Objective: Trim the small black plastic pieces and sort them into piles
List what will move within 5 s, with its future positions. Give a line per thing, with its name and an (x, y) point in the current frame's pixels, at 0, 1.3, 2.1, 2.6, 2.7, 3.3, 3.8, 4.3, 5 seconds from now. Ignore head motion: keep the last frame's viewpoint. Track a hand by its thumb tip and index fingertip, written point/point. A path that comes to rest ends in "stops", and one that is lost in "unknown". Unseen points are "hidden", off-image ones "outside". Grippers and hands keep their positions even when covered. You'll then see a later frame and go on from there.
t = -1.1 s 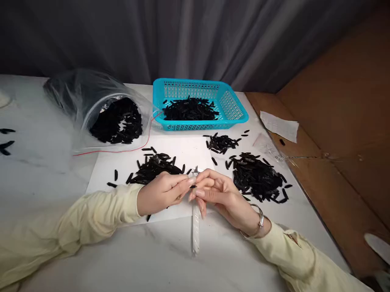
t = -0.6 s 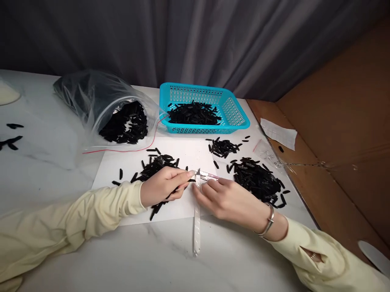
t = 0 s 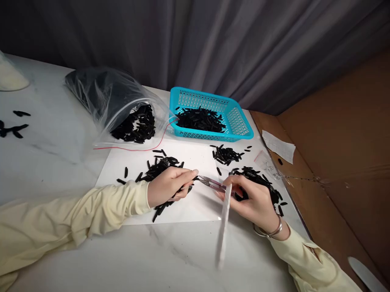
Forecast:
white-handled craft knife: (225, 221) (270, 172) (273, 211) (215, 230) (215, 230) (265, 163) (259, 165) (255, 165) (199, 203)
right hand: (220, 190)/(226, 187) (207, 180)/(214, 188) (206, 184)/(206, 192) (201, 187)/(197, 191) (201, 186)/(197, 191) (209, 169)/(218, 180) (206, 171)/(210, 178) (205, 171)/(208, 177) (208, 182)/(198, 171)

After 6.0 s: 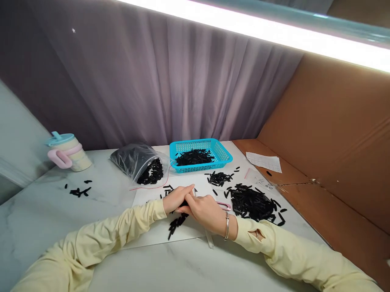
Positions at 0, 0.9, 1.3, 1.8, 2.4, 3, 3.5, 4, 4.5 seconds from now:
left hand: (197, 184)/(191, 201) (197, 192)/(194, 197) (196, 191)/(192, 197) (195, 191)/(192, 201) (195, 192)/(190, 205) (195, 193)/(191, 205) (195, 193)/(191, 204) (195, 191)/(193, 198) (194, 192)/(196, 195)
right hand: (178, 210)/(186, 200) (197, 198)/(199, 202) (199, 196)/(198, 200) (200, 195)/(198, 203) (200, 196)/(199, 206) (201, 197)/(196, 203) (201, 198)/(197, 203) (200, 198)/(196, 198) (202, 197)/(198, 195)

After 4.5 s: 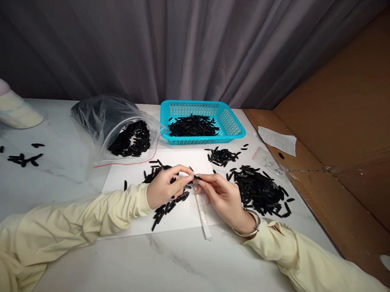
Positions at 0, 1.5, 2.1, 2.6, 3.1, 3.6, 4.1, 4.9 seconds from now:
small black plastic piece: hidden hidden (186, 176) (200, 182) stops
left hand: (192, 177)/(193, 178) (184, 182)/(189, 163) (188, 183)/(191, 171) (194, 187)/(195, 188) (195, 184)/(195, 183) (194, 182)/(195, 184) (193, 184)/(194, 182) (192, 185)/(193, 185)
right hand: (201, 183)/(197, 179) (178, 182)/(171, 182) (188, 172)/(195, 179) (205, 181)/(207, 185) (204, 185)/(204, 185) (201, 187)/(203, 182) stops

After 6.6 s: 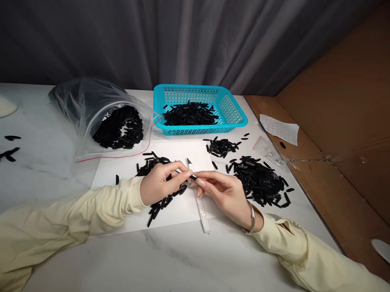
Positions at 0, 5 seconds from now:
left hand: (189, 173)/(187, 182) (152, 144)/(139, 154)
right hand: (200, 182)/(194, 177) (181, 200)/(183, 176)

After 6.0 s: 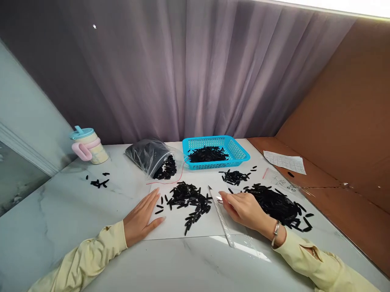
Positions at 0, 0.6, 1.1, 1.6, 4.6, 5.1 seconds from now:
handful of black plastic pieces: (180, 193) (188, 191) (194, 190) (194, 189) hidden hidden
left hand: (161, 217)/(162, 192) (192, 205)/(188, 179) (198, 192)/(196, 189) (197, 189)/(191, 195) unknown
right hand: (225, 199)/(221, 198) (223, 203)/(218, 201) (223, 204)/(217, 201) (226, 201)/(220, 200) (190, 171)/(185, 168) (191, 180)/(186, 179)

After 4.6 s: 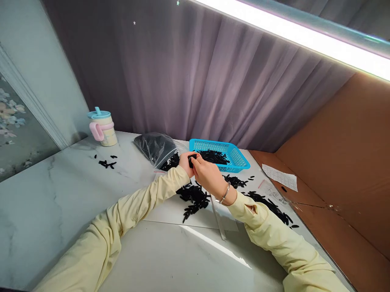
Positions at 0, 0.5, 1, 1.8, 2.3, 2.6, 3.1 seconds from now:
small black plastic piece: hidden hidden hidden (209, 197) (213, 193) (207, 189) (207, 192)
right hand: (196, 166)/(192, 163) (197, 175)/(192, 173) (196, 175)/(192, 174) (212, 200)/(208, 198) (218, 194)/(215, 194) (211, 191)/(210, 190) (212, 193)/(210, 192)

